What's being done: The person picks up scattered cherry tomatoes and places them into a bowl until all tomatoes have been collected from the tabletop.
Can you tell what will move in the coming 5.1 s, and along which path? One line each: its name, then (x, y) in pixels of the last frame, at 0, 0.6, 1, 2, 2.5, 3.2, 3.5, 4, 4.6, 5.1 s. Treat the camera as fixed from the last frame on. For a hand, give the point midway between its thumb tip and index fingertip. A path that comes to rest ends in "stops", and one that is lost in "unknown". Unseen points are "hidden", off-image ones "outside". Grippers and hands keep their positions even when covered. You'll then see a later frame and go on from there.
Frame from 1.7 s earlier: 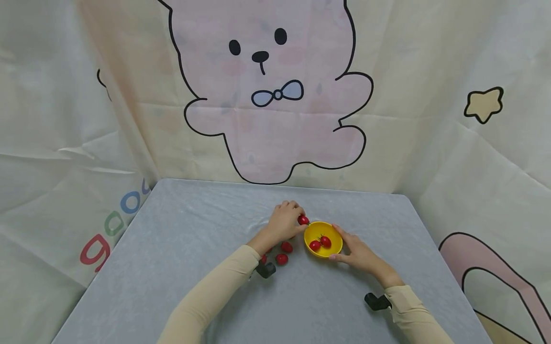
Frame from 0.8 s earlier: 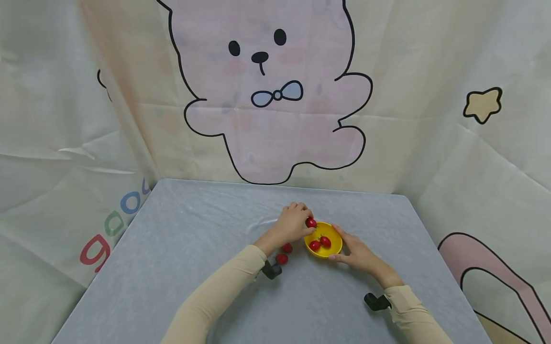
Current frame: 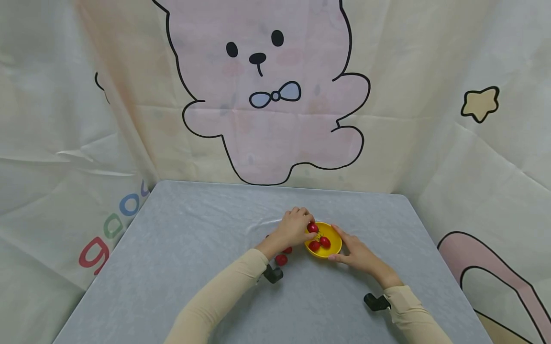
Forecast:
left hand: (319, 231) (320, 232) (321, 232) (321, 233) (319, 231) (305, 230) (299, 231) (298, 233) stops

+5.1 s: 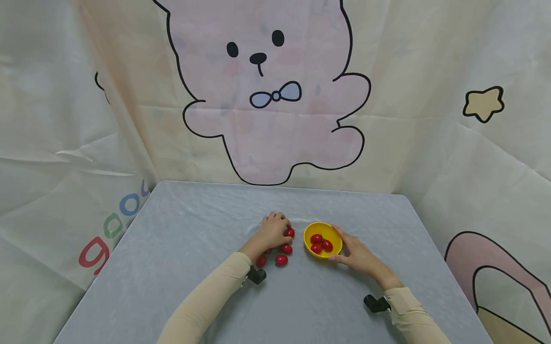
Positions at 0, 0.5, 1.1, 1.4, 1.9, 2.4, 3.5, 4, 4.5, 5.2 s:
red cherry tomato: (290, 233) (289, 233) (289, 232) (289, 233) (292, 228) (287, 231) (285, 231) (288, 228) (293, 226) (300, 226)
left hand: (295, 234) (295, 235) (294, 235) (294, 235) (298, 231) (296, 234) (290, 236) (292, 232) (298, 230) (305, 228)

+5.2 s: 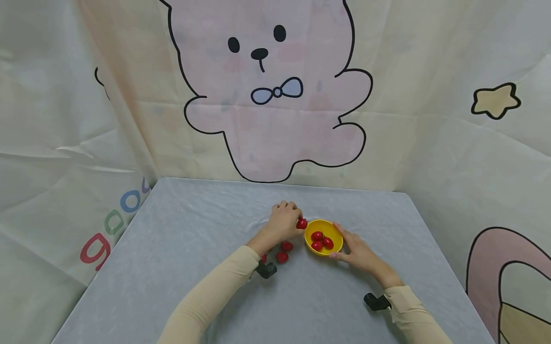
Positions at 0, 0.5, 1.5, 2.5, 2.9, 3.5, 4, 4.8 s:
red cherry tomato: (301, 224) (308, 225) (318, 231) (318, 234) (313, 239) stops
left hand: (306, 226) (314, 229) (322, 234) (324, 235) (317, 230) (306, 233) (300, 241) (294, 246)

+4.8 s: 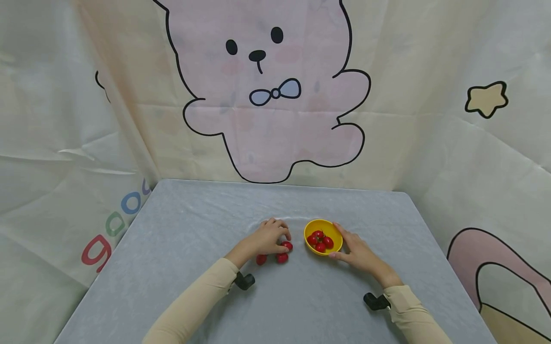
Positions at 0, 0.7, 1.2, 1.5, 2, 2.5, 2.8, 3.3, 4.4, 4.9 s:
red cherry tomato: (287, 247) (287, 247) (287, 246) (288, 245) (291, 238) (294, 233) (295, 231) (302, 229) (314, 226) (316, 225)
left hand: (293, 247) (292, 249) (291, 250) (291, 249) (293, 242) (296, 237) (298, 235) (305, 233) (318, 231) (320, 228)

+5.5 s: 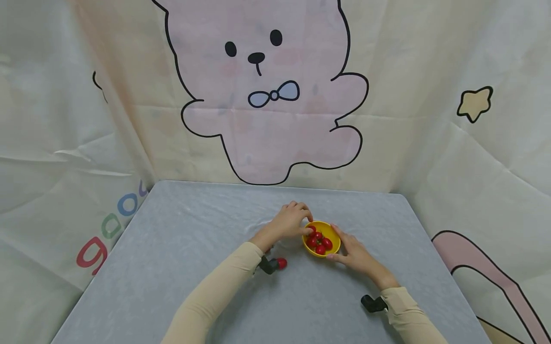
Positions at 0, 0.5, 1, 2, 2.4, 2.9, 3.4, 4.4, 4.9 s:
red cherry tomato: hidden (269, 240) (269, 240) (269, 240) (269, 238) (268, 239) (271, 234) (282, 226) (289, 226)
left hand: (316, 228) (299, 230) (283, 235) (275, 240) (275, 241) (274, 241) (276, 237) (288, 230) (295, 229)

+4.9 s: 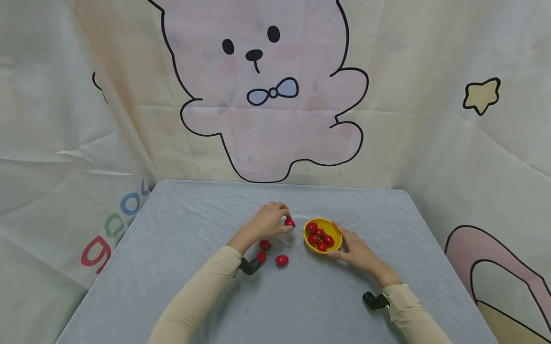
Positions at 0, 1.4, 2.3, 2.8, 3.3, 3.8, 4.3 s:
red cherry tomato: (289, 224) (306, 222) (316, 225) (320, 229) (322, 231) stops
left hand: (295, 227) (312, 226) (322, 229) (327, 232) stops

